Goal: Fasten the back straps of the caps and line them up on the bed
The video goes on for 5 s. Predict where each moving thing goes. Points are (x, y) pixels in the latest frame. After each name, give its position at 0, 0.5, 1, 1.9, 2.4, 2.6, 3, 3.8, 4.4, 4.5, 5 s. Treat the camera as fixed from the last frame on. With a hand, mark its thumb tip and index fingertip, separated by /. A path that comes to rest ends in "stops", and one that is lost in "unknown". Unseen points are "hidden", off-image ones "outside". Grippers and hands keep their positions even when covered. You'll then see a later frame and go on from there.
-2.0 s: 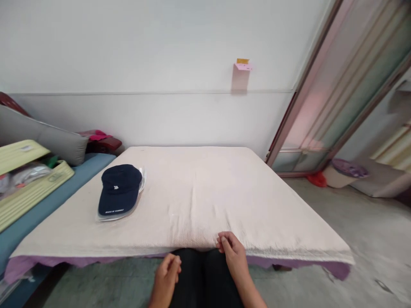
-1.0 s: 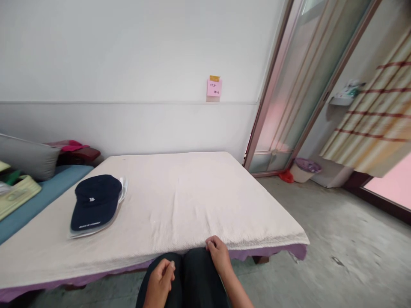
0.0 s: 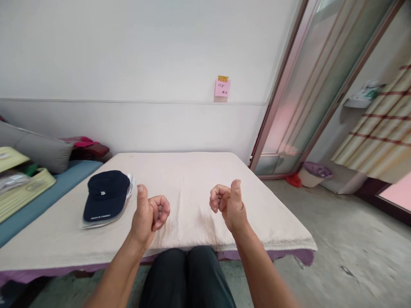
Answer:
navy baseball cap: (106, 194) (106, 194) (106, 194) (106, 194) (106, 194) (106, 194) (107, 190) (175, 223) (173, 258) (175, 249) (180, 222)
left hand: (140, 185)/(168, 211) (141, 188)/(168, 214) (167, 211)/(167, 225) (96, 229)/(96, 226) (97, 226)/(95, 223) (95, 223)/(94, 220) (96, 210)/(94, 208) (164, 255)/(161, 242) (144, 250)/(148, 241) (144, 238)/(148, 230) (159, 198)/(159, 194)
right hand: (239, 180)/(214, 200) (238, 182)/(214, 205) (199, 207)/(197, 214) (190, 244)/(185, 248) (190, 244)/(185, 247) (190, 245)/(185, 248) (191, 245)/(184, 248) (202, 221)/(191, 220) (201, 248)/(194, 233) (201, 246)/(194, 229) (204, 209)/(191, 205)

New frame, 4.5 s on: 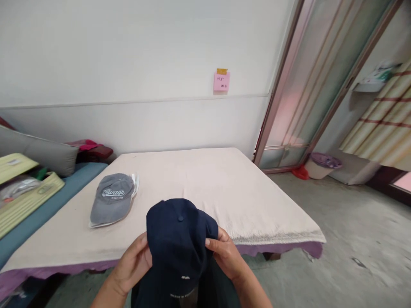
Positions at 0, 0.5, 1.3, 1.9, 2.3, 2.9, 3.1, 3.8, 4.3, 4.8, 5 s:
navy baseball cap: (180, 246) (184, 220) (188, 214) (184, 220) (186, 224) (187, 225) (187, 226) (188, 228) stops
left hand: (149, 235)/(152, 227) (162, 196)/(162, 192) (178, 192)/(178, 191) (175, 198)/(176, 196) (179, 200)/(180, 199) (182, 195)/(184, 197) (181, 197)/(182, 197) (187, 199)/(188, 200) (189, 200)/(190, 204) stops
right hand: (204, 242)/(197, 225) (206, 206)/(194, 202) (201, 190)/(201, 192) (196, 193)/(198, 193) (199, 189)/(197, 188) (195, 194)/(196, 199) (194, 195)/(196, 203) (194, 200)/(196, 204) stops

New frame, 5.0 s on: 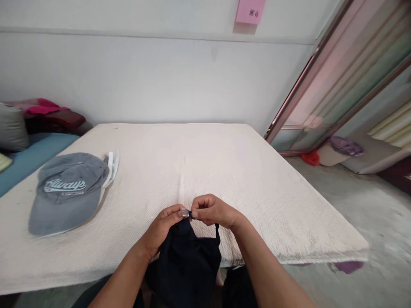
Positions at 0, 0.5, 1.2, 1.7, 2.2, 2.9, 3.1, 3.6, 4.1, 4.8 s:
left hand: (187, 213)/(187, 215) (184, 213)/(184, 215) (183, 212)/(185, 209) (187, 213)/(190, 215) (189, 216)/(185, 217) (183, 212)/(178, 212) (188, 216)/(182, 215) (191, 220)/(185, 221) (183, 211)/(181, 218) (185, 215)/(182, 220)
right hand: (192, 215)/(196, 217) (194, 212)/(197, 214) (192, 210)/(196, 213) (191, 214)/(188, 211) (190, 213)/(188, 212) (192, 210)/(194, 210) (192, 212)/(193, 211) (189, 214)/(187, 210) stops

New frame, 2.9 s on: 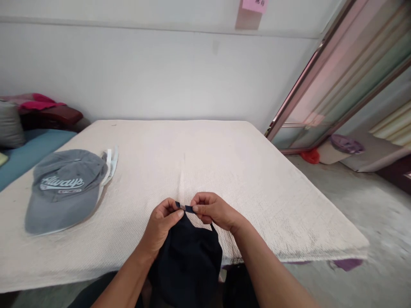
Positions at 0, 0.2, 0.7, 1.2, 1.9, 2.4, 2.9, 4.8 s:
navy baseball cap: (189, 258) (190, 260) (191, 263) (190, 260) (193, 261) (192, 262) (190, 262) (187, 191)
left hand: (184, 210)/(178, 210) (188, 215)/(183, 213) (191, 219)/(185, 219) (184, 210)/(182, 216) (186, 213)/(182, 218) (186, 211)/(177, 221) (185, 208)/(189, 215) (150, 185)/(153, 175)
right hand: (193, 208)/(195, 209) (193, 210)/(194, 209) (190, 213)/(188, 209) (192, 211)/(189, 208) (186, 213)/(187, 210) (187, 214)/(189, 211) (188, 213)/(188, 208) (226, 193)/(222, 193)

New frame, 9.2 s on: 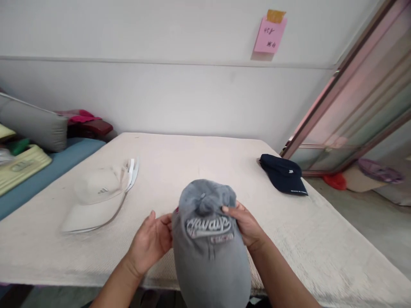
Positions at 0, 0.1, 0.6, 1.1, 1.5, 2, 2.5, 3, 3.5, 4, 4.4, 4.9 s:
gray 'Always' baseball cap: (209, 240) (195, 245) (189, 247) (199, 264) (201, 264) (200, 273) stops
left hand: (159, 212)/(179, 218) (163, 208)/(175, 209) (164, 219)/(173, 216) (185, 231)/(192, 214) (190, 216)/(191, 211) (193, 221)/(199, 218) (198, 219)/(200, 220) (198, 219)/(196, 224) (193, 215)/(194, 216) (189, 214)/(190, 214) (191, 216)/(191, 216) (193, 219)/(192, 221)
right hand: (222, 208)/(218, 203) (214, 230)/(208, 219) (221, 215)/(212, 205) (218, 215)/(217, 210) (216, 202)/(214, 208) (197, 216)/(201, 216) (199, 216)/(205, 219) (200, 217)/(205, 217) (203, 207)/(202, 216) (203, 220)/(203, 223) (203, 223)/(201, 226) (202, 213)/(203, 217)

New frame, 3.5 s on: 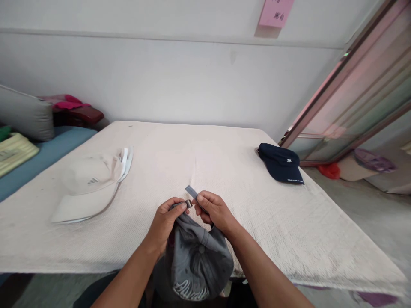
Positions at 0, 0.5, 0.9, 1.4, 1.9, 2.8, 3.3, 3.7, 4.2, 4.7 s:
left hand: (187, 205)/(188, 206) (183, 203)/(184, 203) (185, 205)/(185, 205) (187, 208)/(186, 210) (189, 209)/(187, 211) (189, 210)/(189, 211) (191, 215)/(190, 218) (187, 215)/(191, 214) (190, 215)/(190, 211) (191, 215)/(192, 218)
right hand: (197, 196)/(196, 205) (197, 209)/(198, 212) (197, 212)/(195, 215) (196, 202)/(197, 206) (194, 207)/(196, 212) (194, 209)/(197, 215) (194, 214)/(192, 211) (193, 216)/(191, 212) (202, 201)/(204, 199) (203, 202)/(204, 203)

